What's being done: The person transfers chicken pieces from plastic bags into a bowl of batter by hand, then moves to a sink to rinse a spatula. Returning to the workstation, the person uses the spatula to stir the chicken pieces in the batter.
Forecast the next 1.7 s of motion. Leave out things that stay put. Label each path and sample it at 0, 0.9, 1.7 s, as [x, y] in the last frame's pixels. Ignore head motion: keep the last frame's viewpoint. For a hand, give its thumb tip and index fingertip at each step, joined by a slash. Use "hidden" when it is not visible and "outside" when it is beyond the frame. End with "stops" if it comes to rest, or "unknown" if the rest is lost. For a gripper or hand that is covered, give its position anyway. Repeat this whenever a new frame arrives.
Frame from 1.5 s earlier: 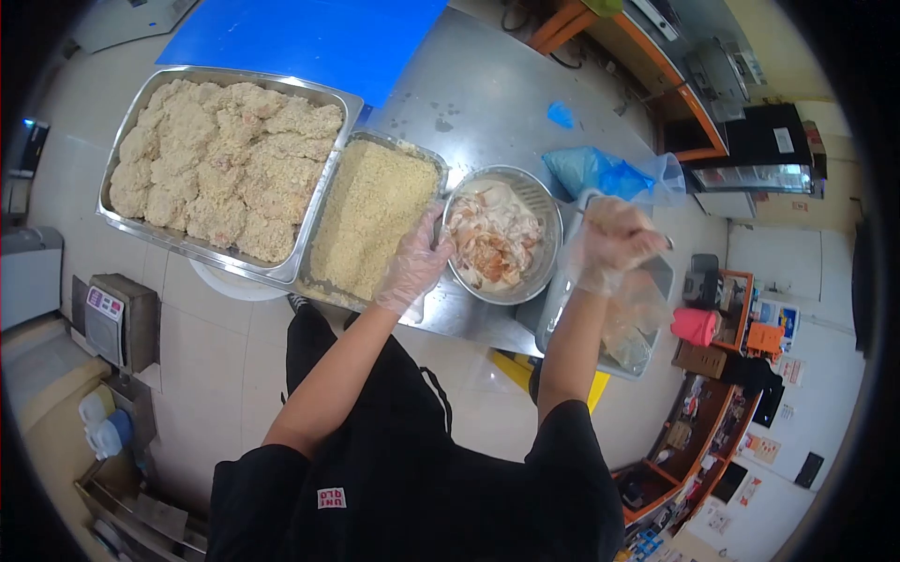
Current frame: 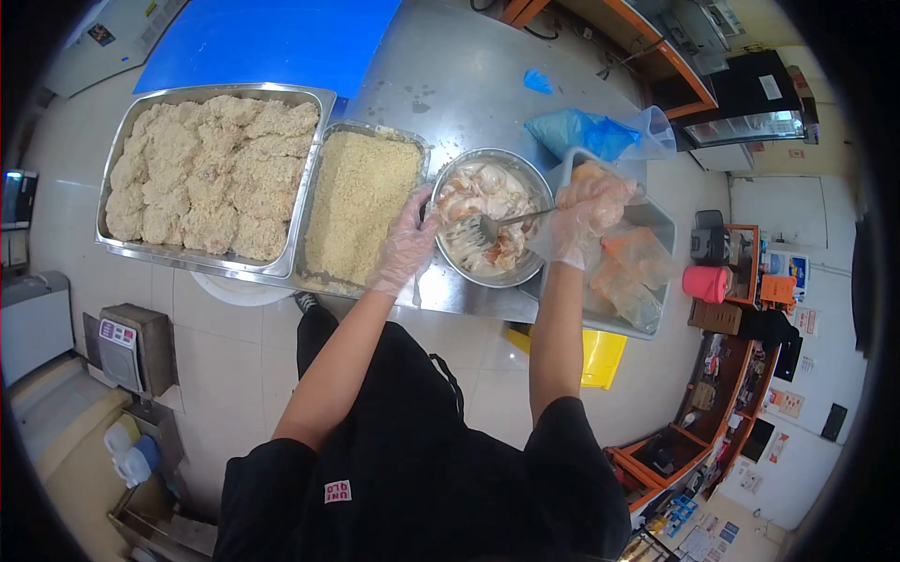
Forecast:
metal slotted spatula: [503, 223] [588, 255] [552, 228]
right hand: [638, 189]/[600, 203] [684, 339]/[630, 320] [643, 316]/[638, 293]

